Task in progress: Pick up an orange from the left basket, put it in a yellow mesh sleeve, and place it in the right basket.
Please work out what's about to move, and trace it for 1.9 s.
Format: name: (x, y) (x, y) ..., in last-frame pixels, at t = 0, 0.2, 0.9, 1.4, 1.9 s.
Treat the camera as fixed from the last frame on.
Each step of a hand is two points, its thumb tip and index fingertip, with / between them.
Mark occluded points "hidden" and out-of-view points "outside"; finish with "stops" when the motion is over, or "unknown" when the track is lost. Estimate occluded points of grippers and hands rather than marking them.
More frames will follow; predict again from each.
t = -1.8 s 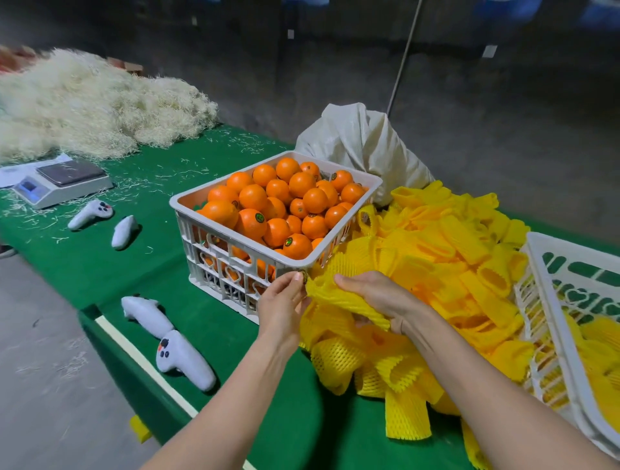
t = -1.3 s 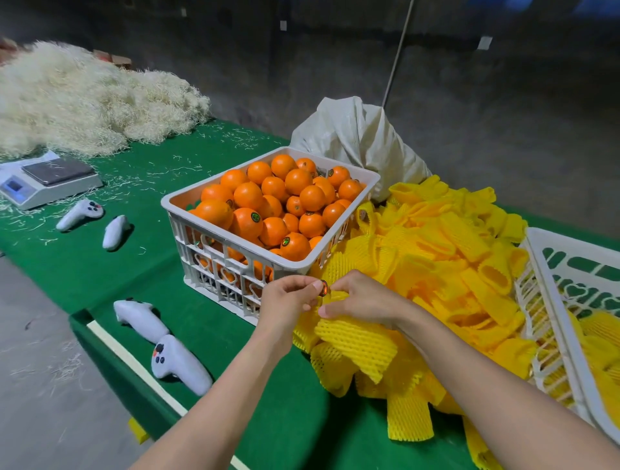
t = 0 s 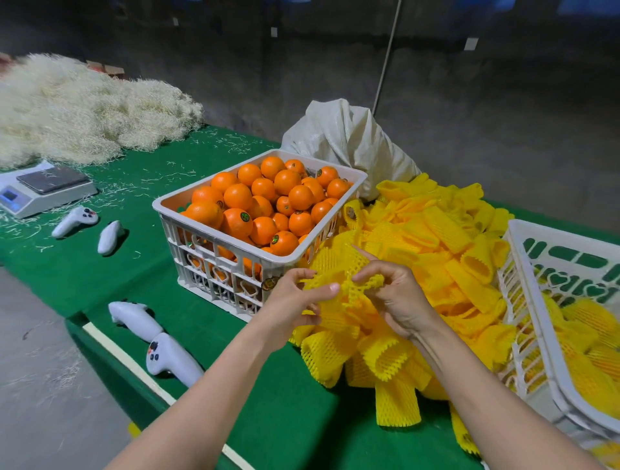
yellow mesh sleeve: (341, 285) (340, 284) (275, 304) (202, 322) (162, 302)
left hand: (342, 286)/(325, 277) (333, 288)/(321, 283) (228, 295)/(228, 299) (213, 294)/(223, 275) (228, 295)/(231, 298)
right hand: (356, 296)/(348, 284) (346, 282)/(341, 278) (322, 273)/(325, 269) (248, 321)/(224, 312) (260, 287)/(266, 282)

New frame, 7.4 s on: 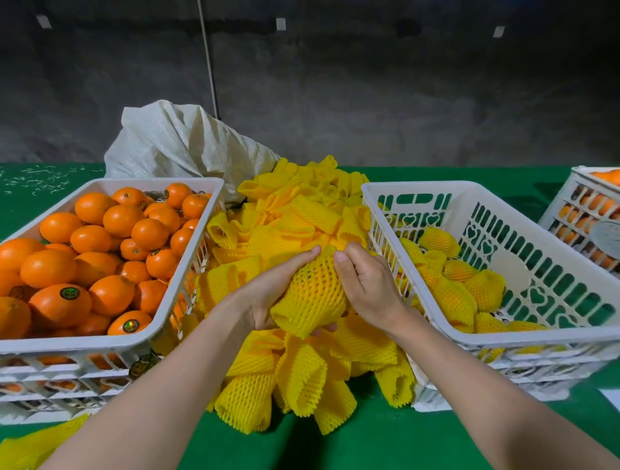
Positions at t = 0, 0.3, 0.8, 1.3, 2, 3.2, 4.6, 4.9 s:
orange: (313, 286) (334, 286) (391, 246) (449, 222) hidden hidden hidden hidden
yellow mesh sleeve: (310, 295) (330, 297) (388, 245) (448, 224) hidden hidden hidden hidden
orange: hidden hidden hidden hidden hidden hidden (239, 227) (253, 236)
yellow mesh sleeve: hidden hidden hidden hidden hidden (241, 288) (238, 289) (287, 277)
left hand: (325, 251)/(345, 292) (341, 251)/(360, 286) (354, 212)/(383, 223) (415, 254)/(426, 241) (410, 248)/(418, 239) (240, 263)/(223, 261) (230, 220)/(240, 211) (261, 234)/(259, 216)
right hand: (335, 247)/(342, 269) (349, 246)/(353, 270) (370, 260)/(390, 222) (436, 223)/(449, 208) (401, 208)/(402, 204) (244, 262)/(250, 250) (252, 247)/(228, 239) (280, 238)/(271, 246)

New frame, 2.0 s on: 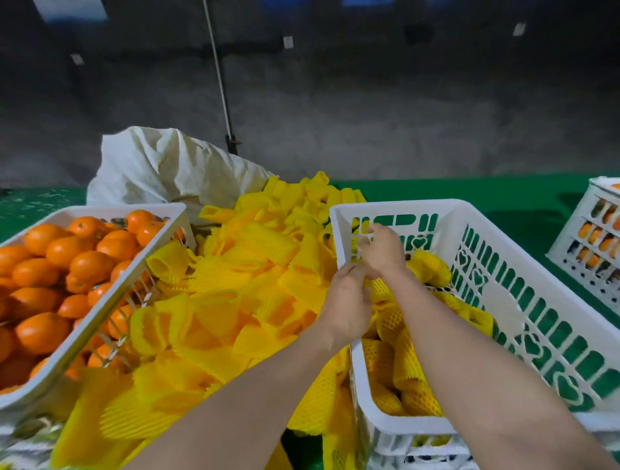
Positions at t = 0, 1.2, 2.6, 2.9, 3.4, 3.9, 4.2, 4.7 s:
orange: hidden hidden (149, 267) (155, 280) (160, 290) (159, 302) (173, 296) (169, 298)
yellow mesh sleeve: hidden (125, 344) (133, 341) (182, 330) (163, 324) (164, 303) (178, 300) (176, 305)
left hand: (359, 287)/(371, 275) (130, 313)/(103, 314) (133, 261)/(157, 248) (163, 278)/(163, 256) (142, 275)/(172, 259) (133, 271)/(176, 268) (146, 261)/(170, 258) (143, 249)/(147, 291)
right hand: (364, 235)/(368, 230) (131, 313)/(140, 299) (147, 294)/(118, 286) (183, 283)/(161, 295) (169, 280)/(178, 303) (176, 248)/(192, 280) (191, 263)/(182, 294) (203, 251)/(150, 276)

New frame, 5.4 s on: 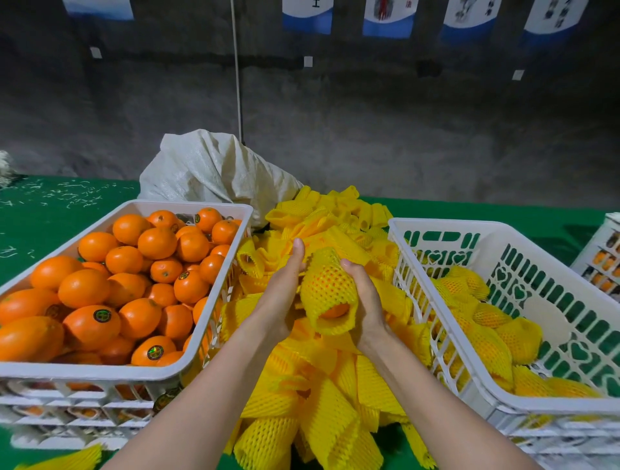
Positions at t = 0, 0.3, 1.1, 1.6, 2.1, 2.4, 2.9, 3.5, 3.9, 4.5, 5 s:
orange: (329, 294) (325, 305) (361, 298) (483, 260) (463, 289) hidden hidden hidden hidden hidden hidden
yellow mesh sleeve: (328, 293) (324, 308) (360, 298) (482, 260) (460, 290) hidden hidden hidden hidden hidden hidden
left hand: (305, 239)/(325, 262) (334, 265)/(343, 280) (339, 261)/(360, 279) (466, 279)/(471, 277) (462, 294)/(461, 283) (399, 280)/(401, 274) (204, 243)/(200, 234) (176, 252)/(154, 225) (181, 264)/(163, 236) (156, 259)/(159, 253) (191, 250)/(187, 219)
right hand: (333, 261)/(315, 264) (327, 260)/(327, 271) (342, 319)/(355, 276) (460, 267)/(479, 245) (458, 298)/(471, 273) (439, 268)/(437, 258) (235, 258)/(235, 248) (186, 261)/(195, 226) (191, 261)/(197, 224) (172, 290)/(177, 292) (209, 233)/(199, 204)

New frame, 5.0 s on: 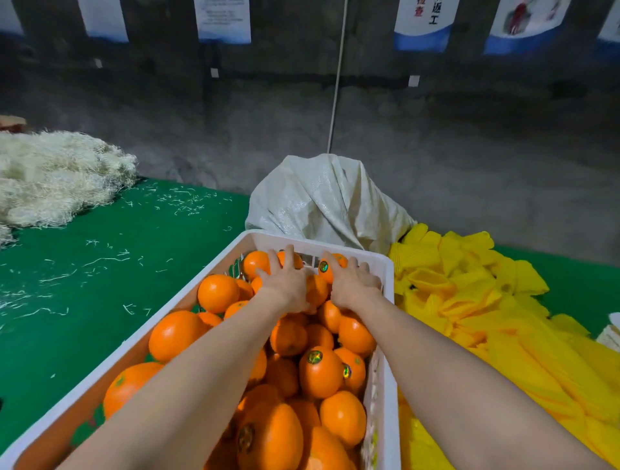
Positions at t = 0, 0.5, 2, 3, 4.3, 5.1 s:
orange: hidden hidden (296, 346) (324, 354) outside outside
left hand: (314, 308)/(310, 264) (324, 318)/(302, 280) (300, 368)/(303, 294) (277, 335)/(278, 329) outside/(533, 418) outside/(506, 430)
right hand: (337, 289)/(328, 248) (325, 273)/(338, 240) (305, 322)/(295, 311) (313, 386)/(317, 314) outside/(590, 446) outside

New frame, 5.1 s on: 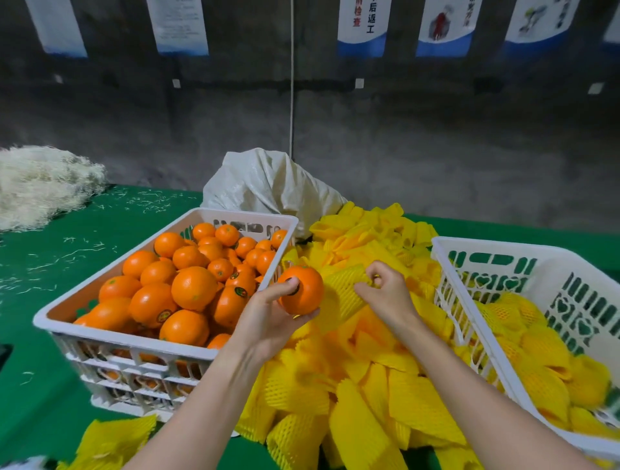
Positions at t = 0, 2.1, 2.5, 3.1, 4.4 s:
orange: (300, 290) (357, 304) (363, 303) (361, 296) (369, 301)
yellow mesh sleeve: (343, 291) (367, 310) (366, 306) (362, 302) (370, 305)
left hand: (299, 280)/(299, 267) (352, 290)/(364, 288) (348, 273)/(366, 278) (336, 257)/(341, 297) (366, 261)/(385, 279)
right hand: (354, 285)/(365, 282) (376, 269)/(376, 283) unknown

